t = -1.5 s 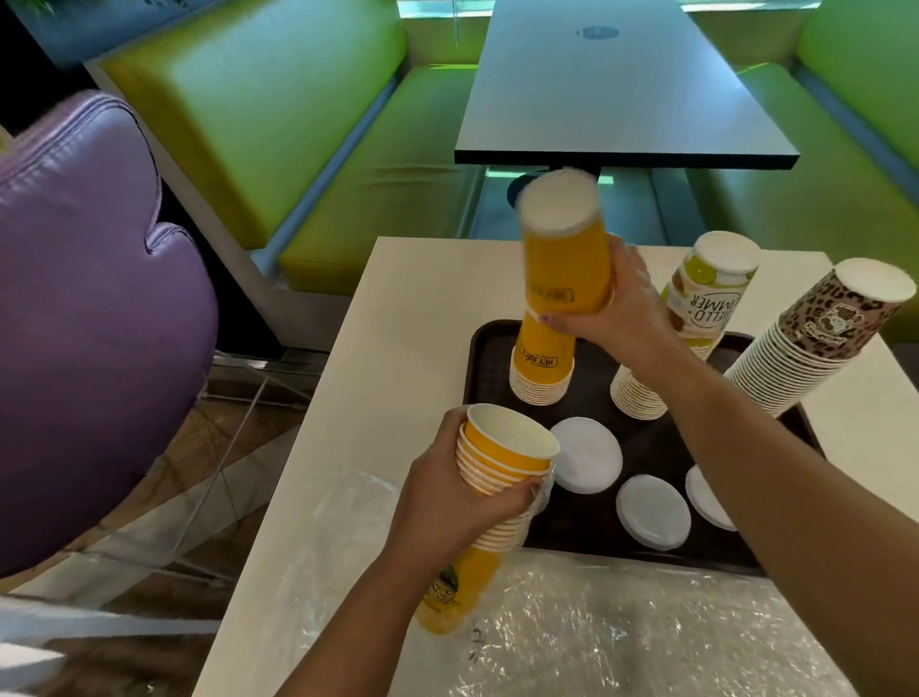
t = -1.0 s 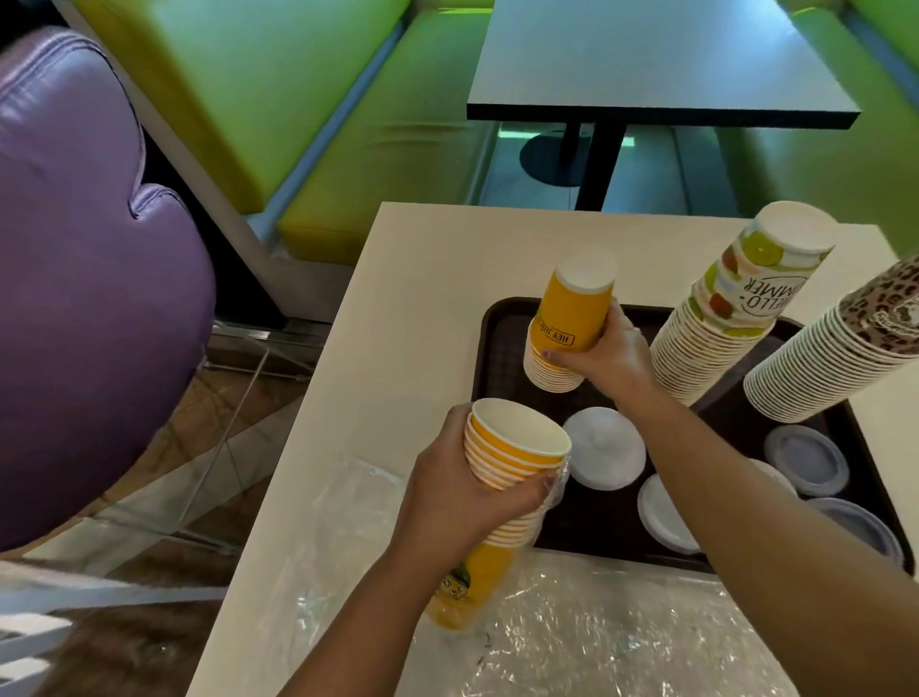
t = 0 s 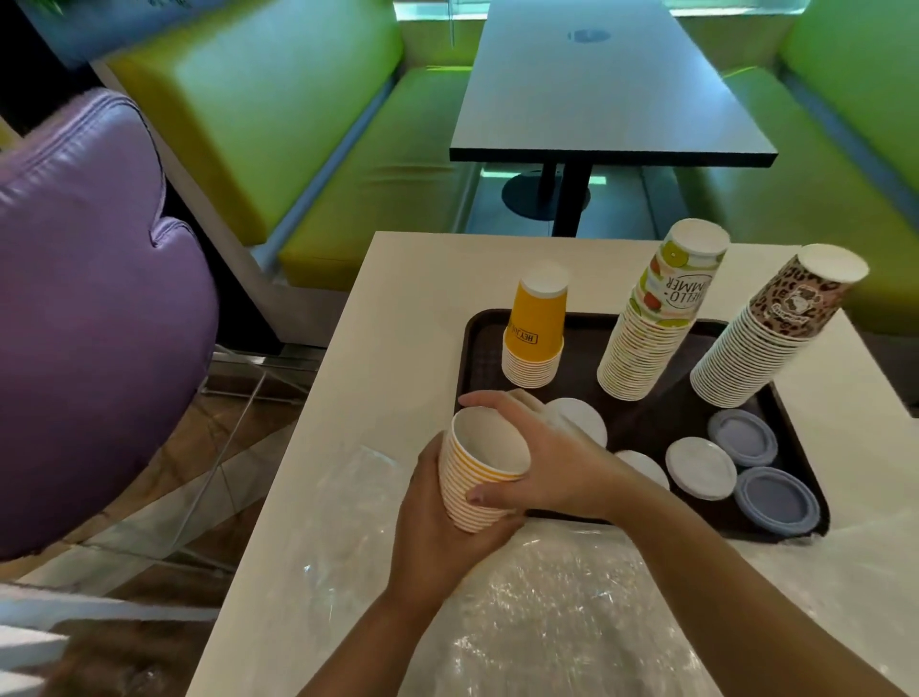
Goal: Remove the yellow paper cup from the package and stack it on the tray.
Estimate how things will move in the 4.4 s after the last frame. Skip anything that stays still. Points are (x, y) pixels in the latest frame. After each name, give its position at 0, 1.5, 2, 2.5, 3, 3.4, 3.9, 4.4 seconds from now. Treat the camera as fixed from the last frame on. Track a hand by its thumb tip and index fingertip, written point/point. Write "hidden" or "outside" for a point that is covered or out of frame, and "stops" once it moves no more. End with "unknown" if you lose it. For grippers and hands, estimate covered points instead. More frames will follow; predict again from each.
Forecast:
yellow paper cup: (490, 443) (526, 436) (517, 293) (543, 284) (534, 307) stops
yellow paper cup: hidden hidden (490, 430) (484, 419) (485, 421) (498, 448) (514, 451) (513, 441)
nested bunch of yellow paper cups: (478, 486) (493, 493) (479, 486) (474, 473) (476, 470) (488, 485) (495, 487) (497, 479)
clear plastic cup sleeve: (495, 575) (495, 572) (489, 556) (483, 534) (485, 535) (503, 572) (500, 593) (500, 577)
left hand: (532, 517)/(466, 431) (550, 467)/(505, 404) (532, 455)/(477, 382) (523, 453)/(472, 379) (533, 461)/(475, 380) (544, 507)/(480, 419) (549, 548)/(470, 413) (546, 488)/(492, 407)
right hand: (463, 491)/(457, 390) (539, 444)/(477, 375) (546, 335)/(540, 241) (520, 329)/(561, 288) (526, 329)/(580, 286) (464, 495)/(476, 389) (488, 471)/(490, 393) (492, 460)/(489, 384)

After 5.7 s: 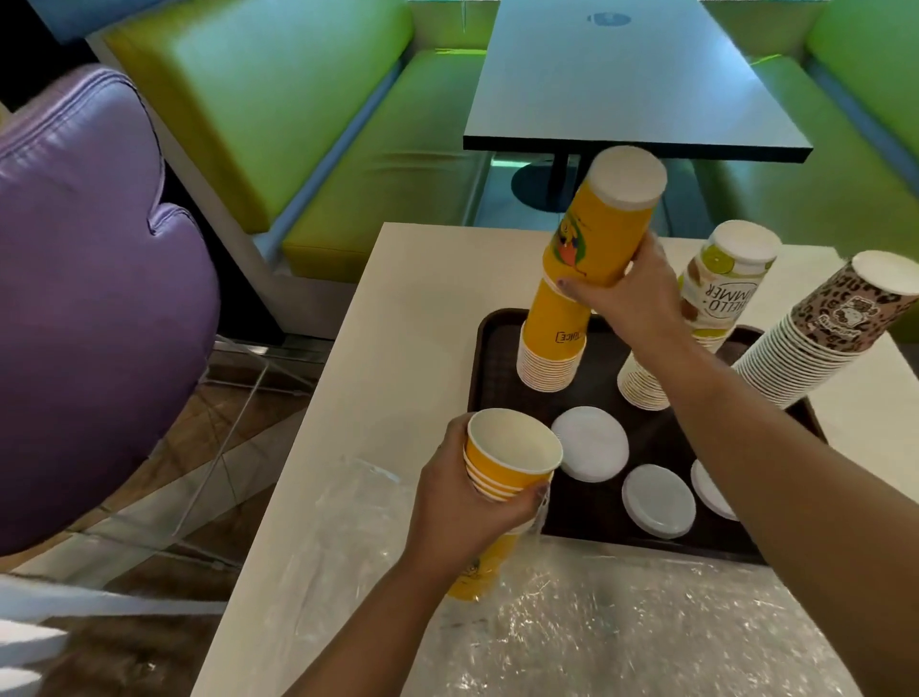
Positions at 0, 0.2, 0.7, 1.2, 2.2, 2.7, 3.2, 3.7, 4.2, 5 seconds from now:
yellow paper cup: (603, 218) (578, 258) (562, 298) (569, 309) (569, 309) (569, 309) (569, 309) hidden hidden hidden
yellow paper cup: (513, 447) (512, 443) (507, 437) (513, 468) (563, 466) (570, 389) (597, 188) (563, 288) (564, 298) (564, 298)
yellow paper cup: hidden hidden hidden hidden hidden hidden (516, 396) (500, 379) (532, 415) (620, 495)
nested bunch of yellow paper cups: (498, 496) (500, 494) (498, 489) (498, 504) (522, 503) (505, 469) (502, 453) (498, 449) (514, 468) (536, 497)
clear plastic cup sleeve: (503, 582) (502, 577) (505, 567) (512, 594) (518, 605) (513, 575) (514, 549) (506, 537) (514, 562) (526, 597)
left hand: (548, 489)/(499, 421) (548, 492)/(502, 421) (549, 490)/(500, 416) (556, 509)/(492, 421) (548, 560)/(505, 472) (536, 516)/(496, 448) (539, 500)/(494, 430) (529, 492)/(493, 432) (546, 518)/(505, 445) (562, 555)/(525, 450)
right hand: (557, 277)/(614, 219) (545, 306)/(585, 260) (535, 344)/(582, 296) (494, 512)/(474, 404) (552, 499)/(507, 390) (626, 381)/(553, 316) (565, 252)/(607, 212) (531, 336)/(572, 292) (524, 425)/(510, 367) (603, 497)/(525, 405)

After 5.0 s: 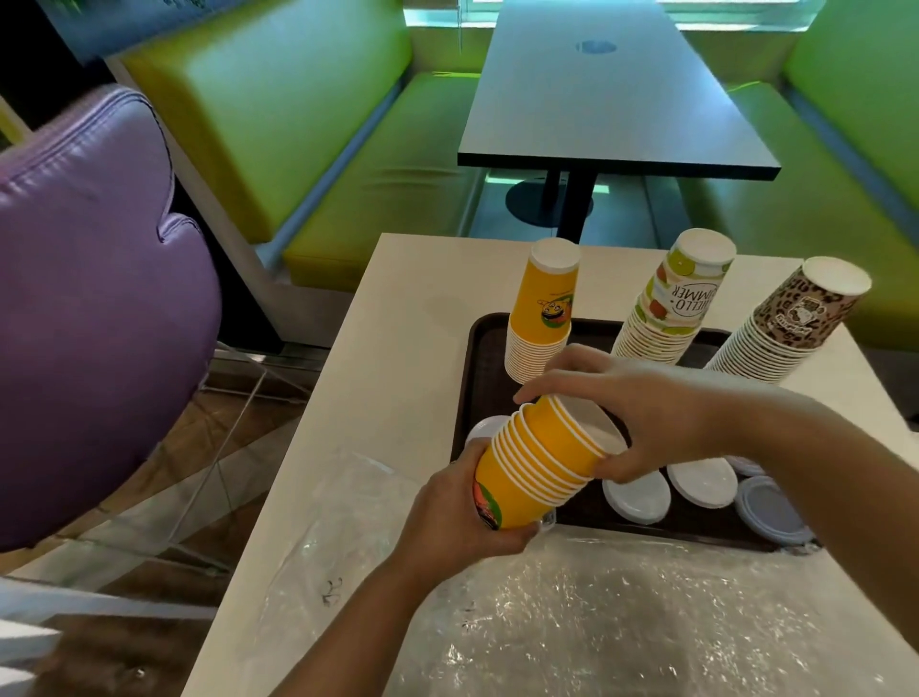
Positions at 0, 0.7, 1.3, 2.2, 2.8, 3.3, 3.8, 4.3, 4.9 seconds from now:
yellow paper cup: (572, 434) (576, 214) (545, 278) (541, 267) (541, 267) (541, 267) hidden hidden hidden
yellow paper cup: hidden (518, 378) (498, 365) (536, 389) (539, 374) (572, 183) (546, 267) stops
yellow paper cup: hidden hidden hidden hidden hidden (513, 398) (502, 388) (498, 401) (542, 399)
nested bunch of yellow paper cups: (520, 477) (501, 442) (492, 434) (508, 456) (505, 458) (500, 443) (493, 437) (488, 448) (499, 466)
clear plastic cup sleeve: (510, 568) (504, 527) (499, 514) (509, 545) (510, 542) (506, 519) (501, 510) (500, 519) (510, 535)
left hand: (543, 529)/(510, 435) (534, 483)/(498, 412) (519, 470)/(489, 413) (543, 507)/(507, 429) (539, 501)/(504, 424) (536, 483)/(498, 412) (523, 469)/(491, 403) (516, 479)/(487, 422) (531, 500)/(502, 433)
right hand: (578, 471)/(508, 388) (549, 274)/(588, 197) (528, 331)/(565, 283) (516, 418)/(492, 360) (603, 370)/(523, 319) (543, 248)/(591, 196) (526, 318)/(567, 274) (517, 344)/(539, 298) (524, 411)/(498, 348)

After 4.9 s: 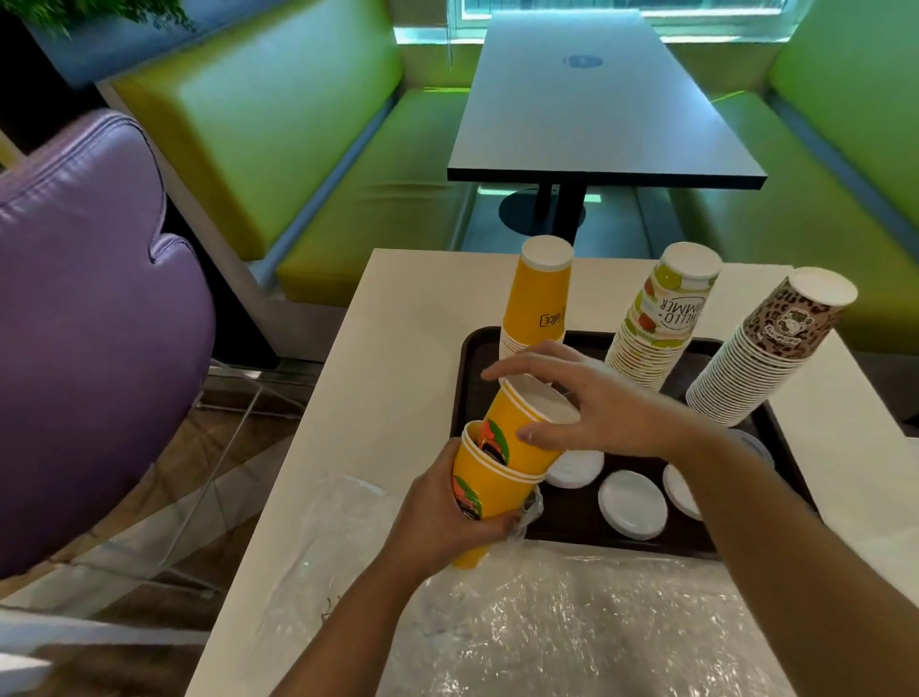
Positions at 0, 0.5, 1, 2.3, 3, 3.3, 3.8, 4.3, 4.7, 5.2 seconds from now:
yellow paper cup: (526, 424) (525, 392) (525, 183) (536, 269) (536, 269) (536, 269) hidden hidden hidden hidden
nested bunch of yellow paper cups: (491, 486) (491, 472) (479, 454) (476, 460) (506, 379) (537, 214) (544, 253) (543, 272) stops
clear plastic cup sleeve: (503, 558) (506, 549) (494, 529) (496, 533) (499, 520) (494, 508) (485, 499) (492, 499) (544, 520) (646, 541)
left hand: (523, 520)/(493, 452) (524, 503)/(495, 435) (513, 482)/(479, 416) (512, 468)/(473, 419) (519, 469)/(497, 433) (501, 456)/(488, 419) (492, 442)/(480, 411) (502, 443)/(489, 413) (576, 447)/(534, 393) (411, 504)/(401, 476)
right hand: (513, 431)/(485, 368) (573, 388)/(506, 338) (507, 254)/(557, 189) (516, 443)/(468, 386) (527, 349)/(504, 308) (513, 266)/(565, 187) (512, 296)/(560, 262) (527, 319)/(601, 279) (539, 475)/(534, 434) (782, 457)/(782, 445)

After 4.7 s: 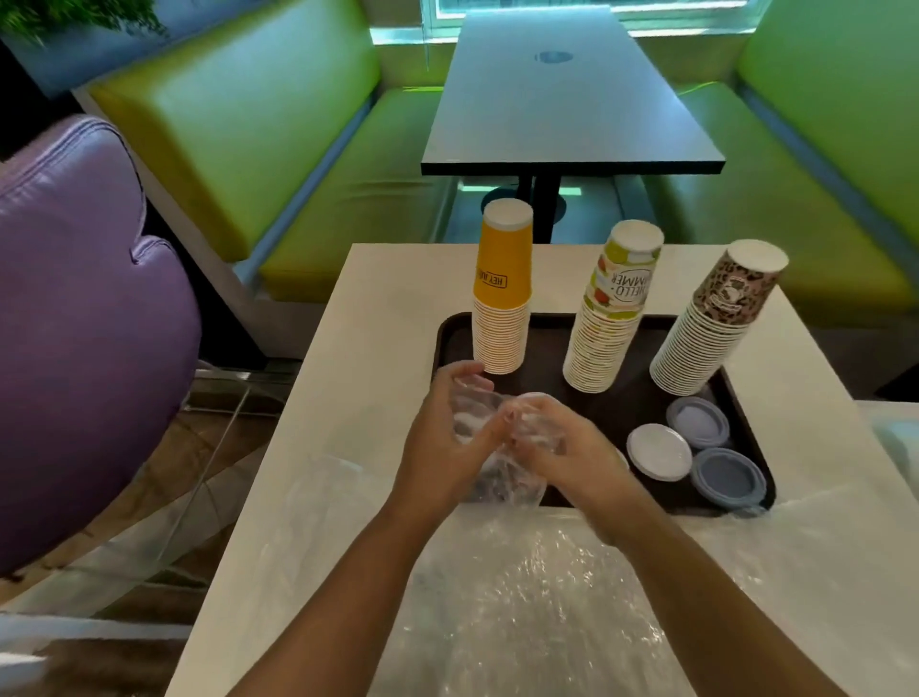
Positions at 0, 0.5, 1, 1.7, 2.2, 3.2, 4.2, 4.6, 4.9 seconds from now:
clear plastic cup sleeve: (503, 474) (564, 451) (582, 512) (558, 578) (571, 565) (557, 587) (595, 559) stops
left hand: (524, 403)/(490, 360) (380, 465)/(375, 447) (374, 521)/(357, 494) (452, 602)/(425, 529) (490, 617)/(475, 557) (461, 616)/(438, 540) (468, 548)/(445, 521) (622, 385)/(556, 330) (643, 356)/(574, 291)
right hand: (499, 436)/(496, 401) (699, 398)/(694, 385) (843, 482)/(841, 468) (740, 612)/(786, 576) (482, 620)/(490, 562) (715, 610)/(738, 557) (751, 560)/(792, 536) (727, 394)/(778, 353) (686, 370)/(736, 319)

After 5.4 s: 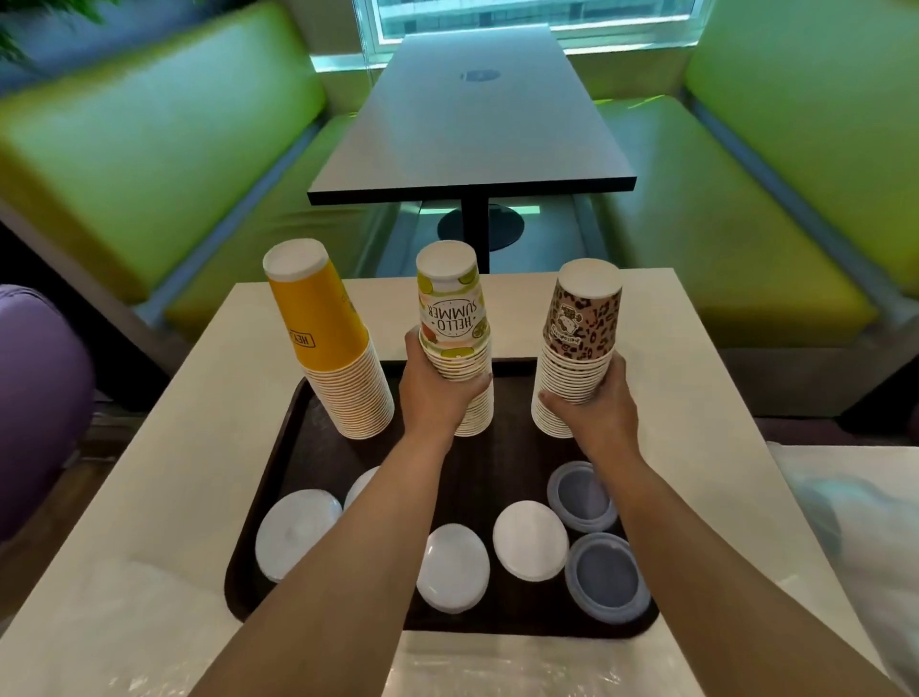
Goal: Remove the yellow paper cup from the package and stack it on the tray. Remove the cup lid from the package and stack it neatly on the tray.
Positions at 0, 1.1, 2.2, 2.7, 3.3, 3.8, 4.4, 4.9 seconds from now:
left hand: (493, 376)/(438, 329) (537, 463)/(530, 434) outside outside outside outside outside outside
right hand: (540, 392)/(593, 346) (600, 461)/(633, 425) outside outside outside outside outside outside

